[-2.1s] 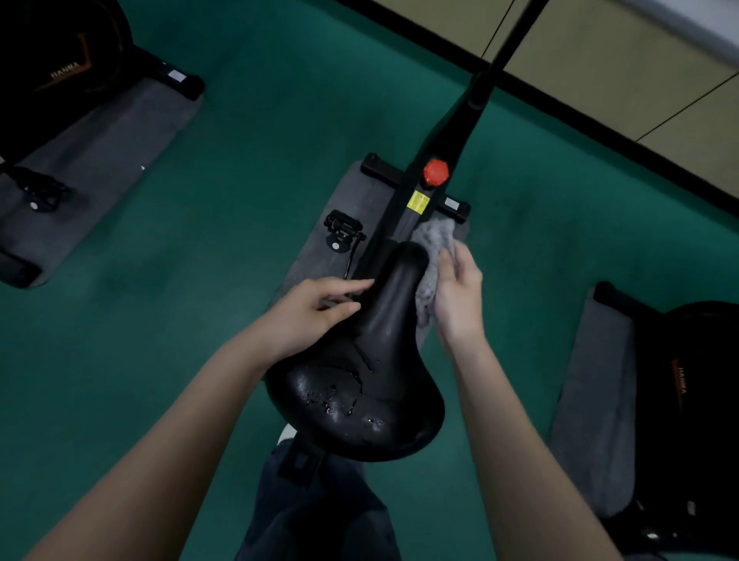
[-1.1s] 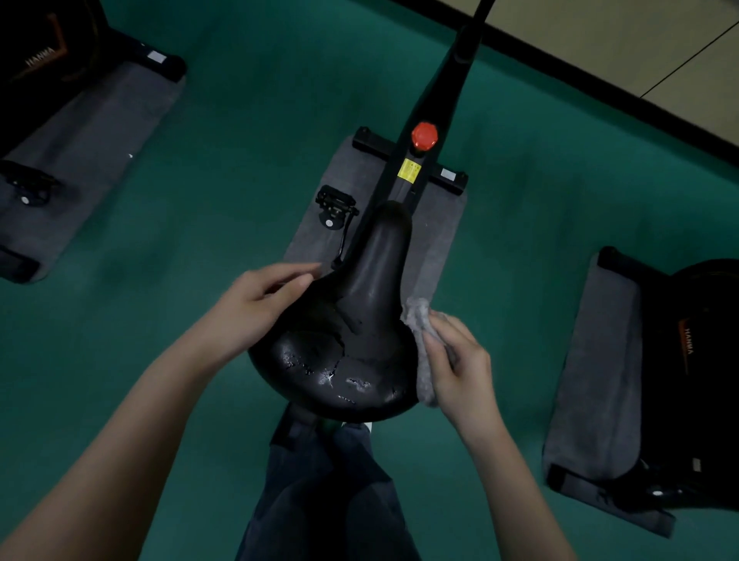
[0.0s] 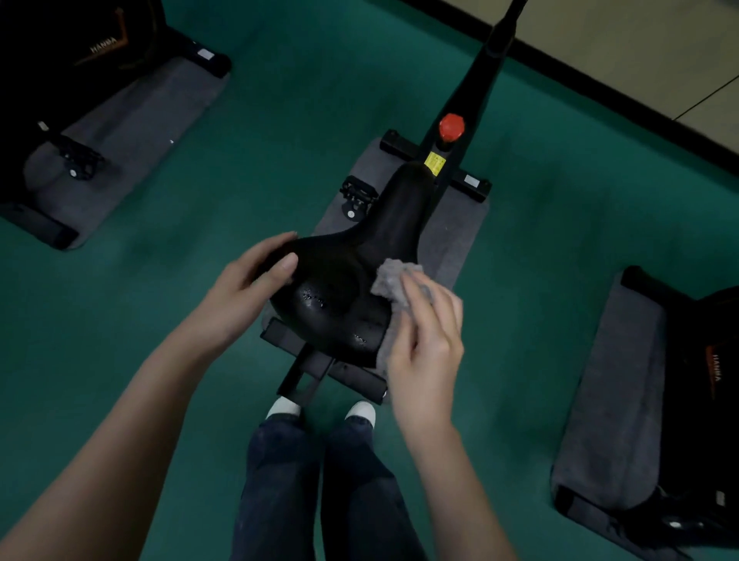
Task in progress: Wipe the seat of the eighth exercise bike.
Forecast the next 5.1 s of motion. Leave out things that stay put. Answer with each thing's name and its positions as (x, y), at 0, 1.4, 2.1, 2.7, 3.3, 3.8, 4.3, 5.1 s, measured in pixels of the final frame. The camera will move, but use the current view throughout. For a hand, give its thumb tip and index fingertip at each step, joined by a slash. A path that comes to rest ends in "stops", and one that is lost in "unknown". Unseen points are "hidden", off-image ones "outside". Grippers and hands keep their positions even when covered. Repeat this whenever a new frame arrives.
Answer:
grey rag: (394, 295) (342, 249) (311, 283) (323, 241) (281, 246) (252, 283) (298, 364) (357, 295)
left hand: (295, 261)/(303, 235) (298, 330)/(297, 238) (306, 337)/(293, 236) (312, 331)/(270, 266) (304, 336)/(267, 270) (309, 336)/(282, 295) (354, 346)/(330, 335) (335, 361)/(305, 333)
right hand: (414, 306)/(407, 275) (360, 257)/(342, 236) (332, 285)/(308, 265) (333, 228)/(314, 219) (280, 230)/(265, 231) (256, 275)/(240, 279) (301, 342)/(294, 362) (362, 285)/(341, 289)

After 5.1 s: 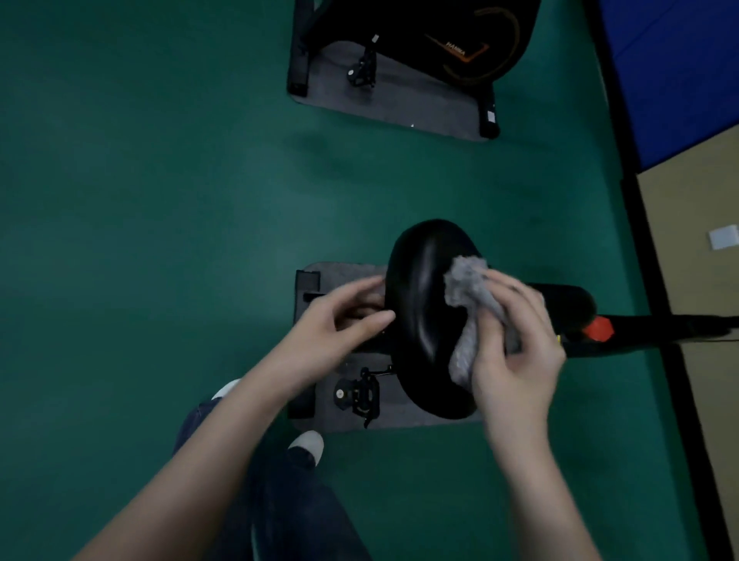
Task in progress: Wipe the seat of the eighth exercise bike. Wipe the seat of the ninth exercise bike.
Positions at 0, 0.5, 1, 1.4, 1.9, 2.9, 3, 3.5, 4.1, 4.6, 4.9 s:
grey rag: (470, 303) (454, 322) (438, 341) (430, 289) (426, 233) outside outside hidden hidden hidden hidden
left hand: (394, 318)/(395, 279) (414, 237)/(427, 219) (419, 233)/(435, 219) (416, 233)/(434, 219) (405, 217)/(427, 220) (344, 409)/(377, 405) (346, 493)/(380, 483) unknown

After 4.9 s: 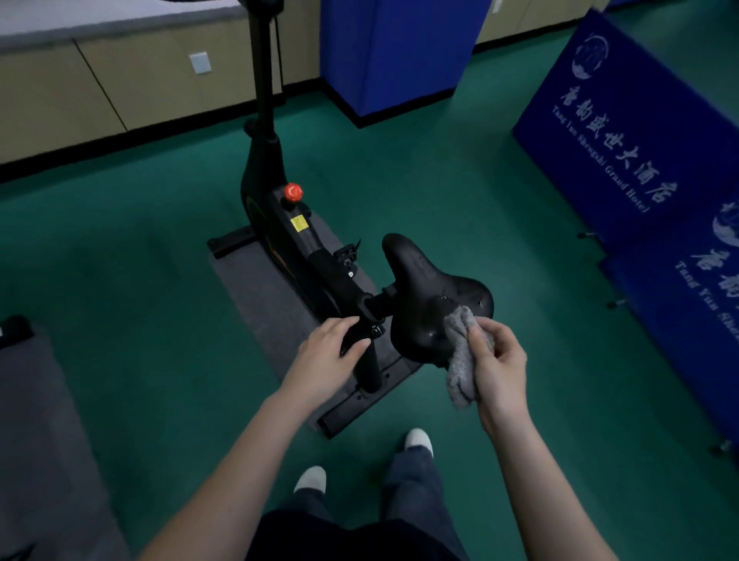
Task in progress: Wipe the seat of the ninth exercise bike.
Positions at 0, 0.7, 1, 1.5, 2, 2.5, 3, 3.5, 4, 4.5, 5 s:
grey rag: (461, 353) (402, 238) (410, 246) (443, 276) (410, 273) (404, 297) (413, 288) (456, 272) (472, 288) (472, 295) (457, 301)
left hand: (366, 336)/(357, 313) (401, 268)/(386, 259) (404, 270)/(386, 258) (407, 285)/(397, 276) (403, 319)/(403, 309) (398, 335)/(397, 320) (403, 341)/(399, 326) (402, 342)/(403, 324) (422, 343)/(405, 332) (479, 346)/(402, 340) (474, 346)/(407, 341)
right hand: (470, 323)/(469, 322) (397, 224)/(388, 222) (408, 230)/(397, 228) (432, 258)/(427, 265) (421, 270)/(407, 270) (401, 283)/(399, 290) (418, 275)/(412, 282) (455, 267)/(442, 263) (483, 285)/(469, 284) (487, 294)/(471, 289) (470, 296)/(453, 294)

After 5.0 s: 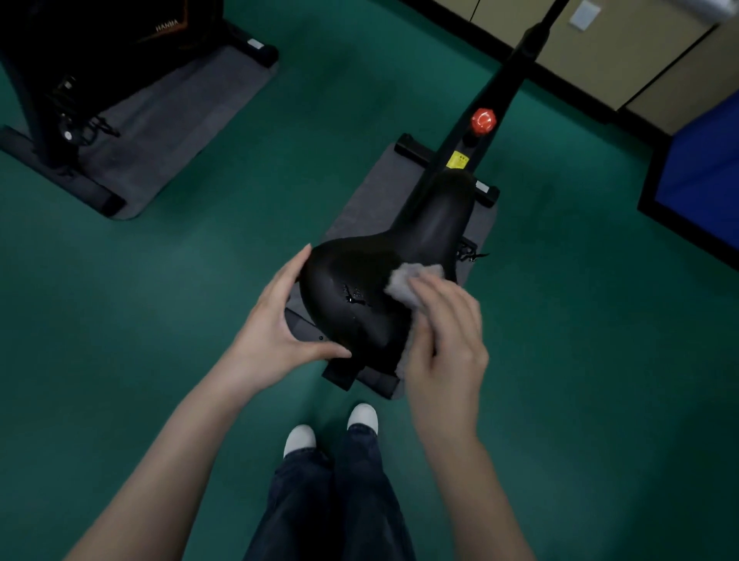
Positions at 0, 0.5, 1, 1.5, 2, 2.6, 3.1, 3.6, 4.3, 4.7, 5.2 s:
grey rag: (408, 291) (378, 243) (325, 265) (360, 244) (307, 283) (302, 336) (351, 375) (342, 370) (343, 237) (413, 277) (691, 329)
left hand: (351, 353)/(312, 245) (351, 351)/(302, 254) (352, 347)/(307, 256) (352, 355)/(301, 286) (370, 358)/(316, 314) (381, 364)/(338, 338) (404, 365)/(372, 347) (420, 373)/(379, 360) (395, 362)/(368, 349) (391, 365)/(364, 352) (422, 349)/(368, 312)
right hand: (427, 309)/(416, 281) (403, 250)/(380, 226) (360, 276)/(326, 260) (375, 233)/(348, 228) (321, 265)/(301, 284) (301, 312)/(291, 329) (345, 354)/(342, 373) (336, 349)/(335, 367) (333, 219)/(313, 224) (446, 276)/(410, 269) (699, 308)/(677, 288)

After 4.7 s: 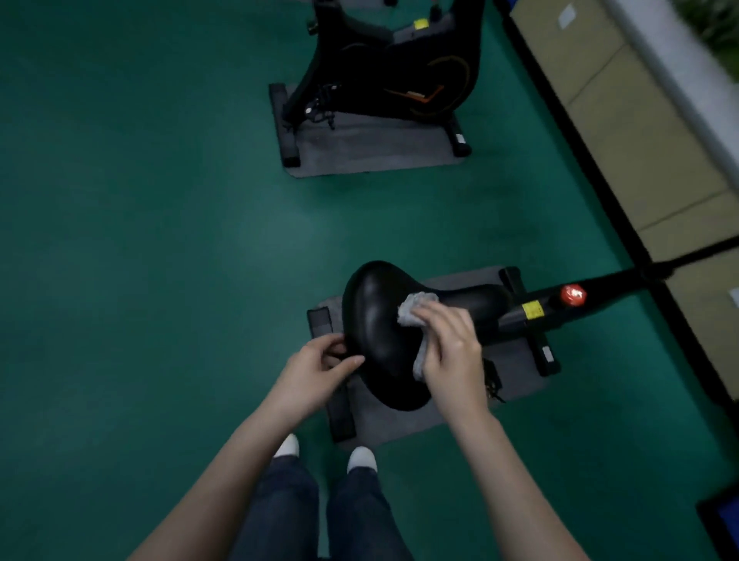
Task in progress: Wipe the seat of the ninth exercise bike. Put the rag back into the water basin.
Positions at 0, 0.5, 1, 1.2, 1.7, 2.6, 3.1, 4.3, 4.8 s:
grey rag: (417, 317) (570, 499) outside outside outside outside outside outside outside
left hand: (360, 357)/(352, 339) (384, 350)/(374, 308) (643, 510)/(632, 458) outside outside outside outside outside outside
right hand: (437, 334)/(419, 310) (587, 491)/(579, 460) outside outside outside outside outside outside outside

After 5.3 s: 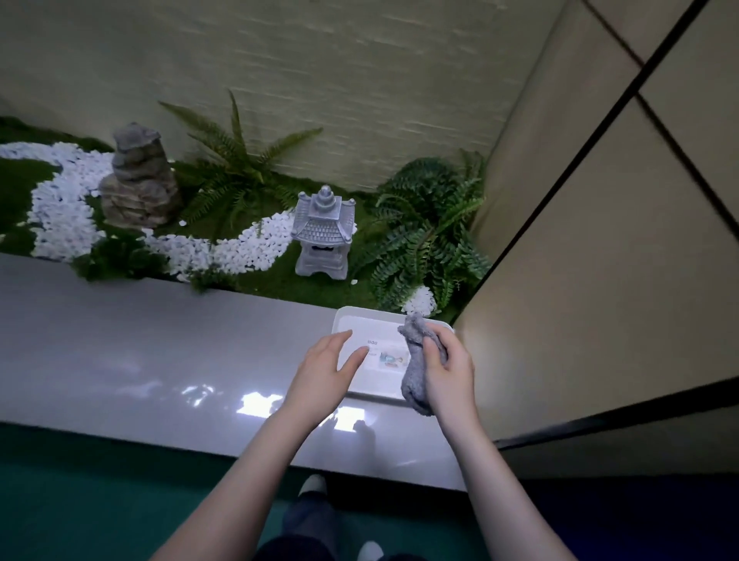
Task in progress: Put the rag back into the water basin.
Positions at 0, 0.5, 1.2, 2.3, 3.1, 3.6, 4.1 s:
grey rag: (416, 361) (381, 307) (398, 289) (407, 304) (404, 328) (401, 330) (399, 336)
left hand: (364, 347)/(353, 328) (382, 297)/(392, 309) (393, 287)/(391, 270) (374, 295)/(391, 289) (393, 304)/(390, 307) (378, 307)/(384, 307) (380, 312)/(373, 318)
right hand: (428, 339)/(414, 329) (386, 286)/(383, 276) (409, 272)/(391, 284) (436, 294)/(425, 287) (424, 312)/(418, 315) (431, 319)/(428, 319) (421, 320)/(420, 322)

